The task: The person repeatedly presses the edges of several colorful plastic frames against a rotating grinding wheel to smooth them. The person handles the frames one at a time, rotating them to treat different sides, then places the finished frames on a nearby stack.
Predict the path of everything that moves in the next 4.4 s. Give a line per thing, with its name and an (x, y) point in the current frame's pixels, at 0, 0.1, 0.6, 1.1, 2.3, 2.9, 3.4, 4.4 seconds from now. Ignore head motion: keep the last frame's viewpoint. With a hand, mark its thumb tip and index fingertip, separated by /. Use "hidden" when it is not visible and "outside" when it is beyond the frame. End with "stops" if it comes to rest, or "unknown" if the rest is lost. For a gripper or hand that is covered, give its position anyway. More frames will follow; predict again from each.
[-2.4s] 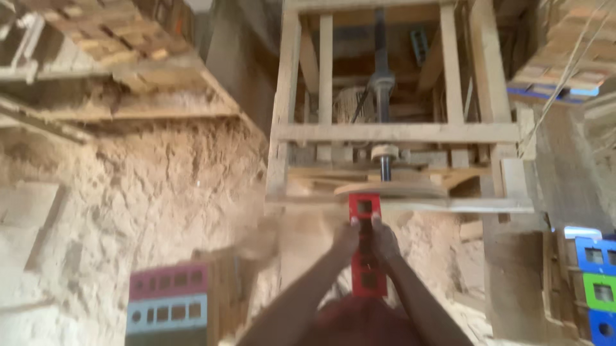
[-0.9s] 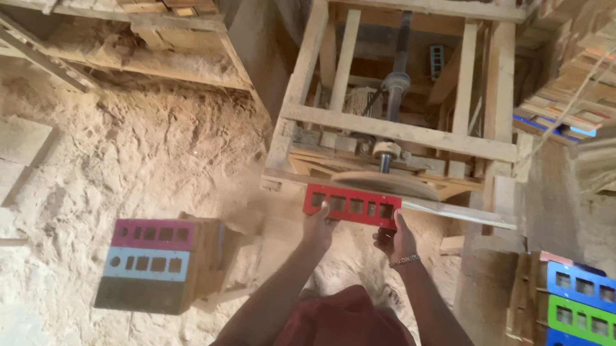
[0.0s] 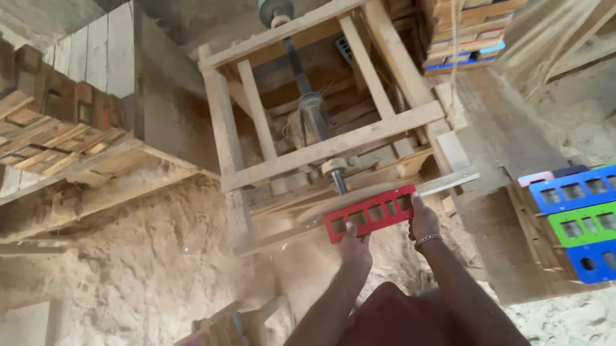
red-faced wooden switch box frame: (371, 213) (378, 209) (408, 239) (365, 263) (394, 246) (434, 254) (385, 242) (384, 219)
left hand: (348, 220)/(344, 216) (355, 215)/(352, 211) (377, 256)/(366, 254) (345, 246)/(359, 241) (373, 224)/(381, 232) (423, 249)/(407, 224) (360, 240)/(357, 232) (355, 217)/(358, 218)
right hand: (416, 193)/(411, 216) (424, 189)/(420, 211) (424, 233)/(433, 223) (366, 234)/(358, 251) (394, 219)/(391, 239) (440, 238)/(436, 236) (423, 233)/(422, 229) (421, 211)/(416, 229)

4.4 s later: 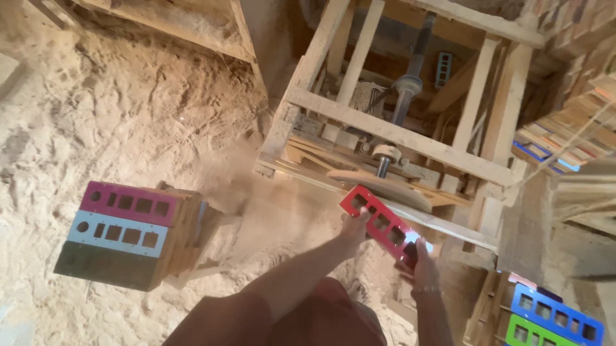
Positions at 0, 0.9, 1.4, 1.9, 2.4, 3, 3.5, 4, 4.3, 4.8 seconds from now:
red-faced wooden switch box frame: (385, 226) (355, 259) (340, 232) (342, 229) (324, 232) (339, 247) (343, 229) (320, 219) (336, 263) (390, 274)
left hand: (366, 206)/(365, 209) (343, 248)/(345, 235) (313, 254)/(317, 251) (310, 242)/(310, 247) (284, 231)/(285, 218) (304, 262)/(309, 259) (315, 240)/(323, 247) (289, 207)/(299, 211) (303, 237)/(311, 235) (340, 234)/(336, 224)
right hand: (419, 242)/(401, 251) (378, 251)/(378, 241) (371, 203)/(361, 209) (374, 202)/(362, 216) (368, 236)/(359, 222) (375, 229)/(372, 228) (371, 195)/(380, 210) (357, 227)/(365, 225) (349, 288)/(370, 270) (426, 281)/(425, 277)

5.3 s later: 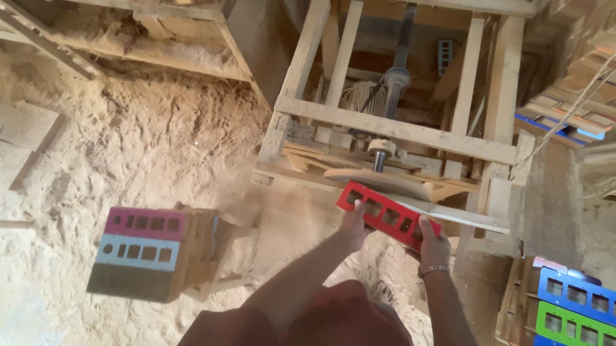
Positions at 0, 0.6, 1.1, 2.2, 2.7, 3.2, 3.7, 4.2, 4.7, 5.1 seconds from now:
red-faced wooden switch box frame: (388, 215) (376, 227) (366, 235) (355, 230) (331, 213) (372, 255) (404, 264) (375, 237) (355, 186) (392, 202)
left hand: (359, 197)/(369, 196) (362, 202)/(369, 204) (361, 201)/(368, 207) (328, 250)/(331, 251) (303, 222)/(307, 223) (328, 274)/(333, 262) (354, 276)/(351, 252) (343, 239)/(343, 240) (334, 177)/(336, 183) (369, 195)/(371, 201)
right hand: (423, 220)/(420, 224) (413, 246)/(398, 247) (392, 262)/(372, 266) (378, 194)/(376, 209) (370, 199)/(360, 206) (438, 264)/(410, 246) (473, 287)/(448, 262) (428, 250)/(408, 238) (396, 194)/(387, 196) (434, 211)/(427, 210)

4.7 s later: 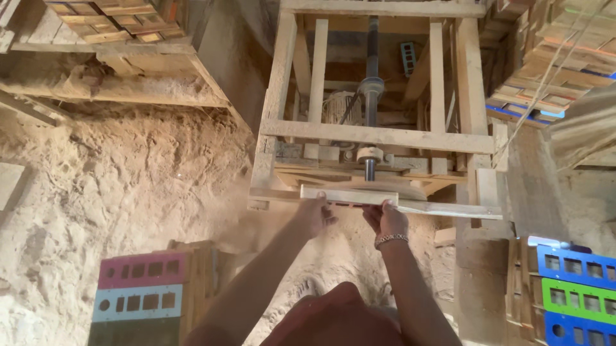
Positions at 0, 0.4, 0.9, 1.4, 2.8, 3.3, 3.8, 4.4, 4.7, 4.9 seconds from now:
red-faced wooden switch box frame: (348, 196) (386, 206) (409, 204) (572, 321) hidden hidden hidden hidden hidden hidden
dark green-faced wooden switch box frame: (135, 333) (135, 333) (135, 333) (135, 333) (135, 333) (132, 335) outside (334, 268) (374, 287) (360, 246)
left hand: (326, 190)/(329, 196) (363, 202)/(366, 208) (384, 203)/(385, 209) (467, 298)/(470, 309) (325, 283)/(324, 274) (197, 325)/(168, 327) (200, 325)/(173, 327) (374, 307)/(329, 286) (325, 277)/(330, 276) (321, 246)/(325, 244)
right hand: (389, 197)/(381, 201) (428, 208)/(420, 208) (463, 205)/(447, 207) outside/(575, 328) (450, 261)/(441, 232) unknown

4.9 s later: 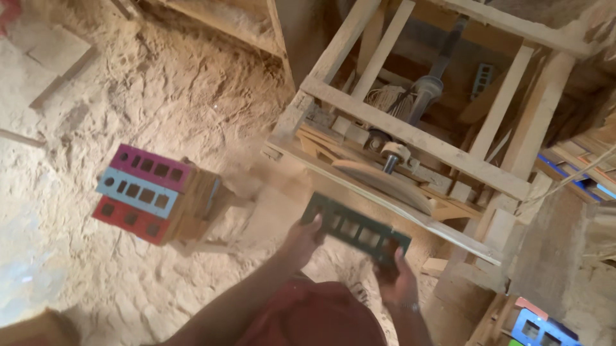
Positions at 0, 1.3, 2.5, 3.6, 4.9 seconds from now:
dark green-faced wooden switch box frame: (355, 230) (399, 218) (359, 263) (379, 249) (343, 188)
left hand: (318, 216)/(323, 217) (362, 208)/(364, 208) (360, 253)/(362, 237) (384, 225)/(379, 235) (324, 184)/(324, 175)
right hand: (401, 252)/(389, 246) (443, 239)/(419, 253) (375, 254)/(396, 242) (399, 238)/(382, 252) (389, 212)/(376, 211)

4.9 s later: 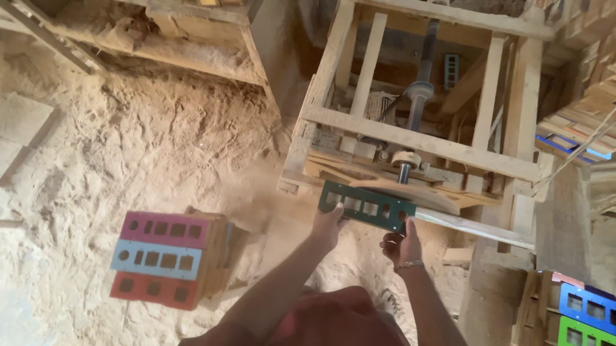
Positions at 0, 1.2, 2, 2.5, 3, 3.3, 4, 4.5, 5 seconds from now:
dark green-faced wooden switch box frame: (367, 207) (417, 225) (417, 275) (370, 246) (401, 258) (417, 262) (399, 252) (397, 230) (407, 231)
left hand: (342, 204)/(339, 195) (394, 223)/(385, 217) (407, 271)/(407, 251) (366, 221)/(372, 226) (399, 233)/(396, 240) (415, 236)/(411, 241) (370, 231)/(376, 226) (374, 206)/(383, 208) (376, 209)/(378, 214)
right hand: (411, 218)/(397, 219) (474, 236)/(452, 246) (438, 263)/(443, 253) (378, 224)/(373, 231) (402, 235)/(409, 239) (433, 235)/(424, 246) (439, 250)/(444, 244) (438, 248)/(416, 256) (444, 247)/(425, 254)

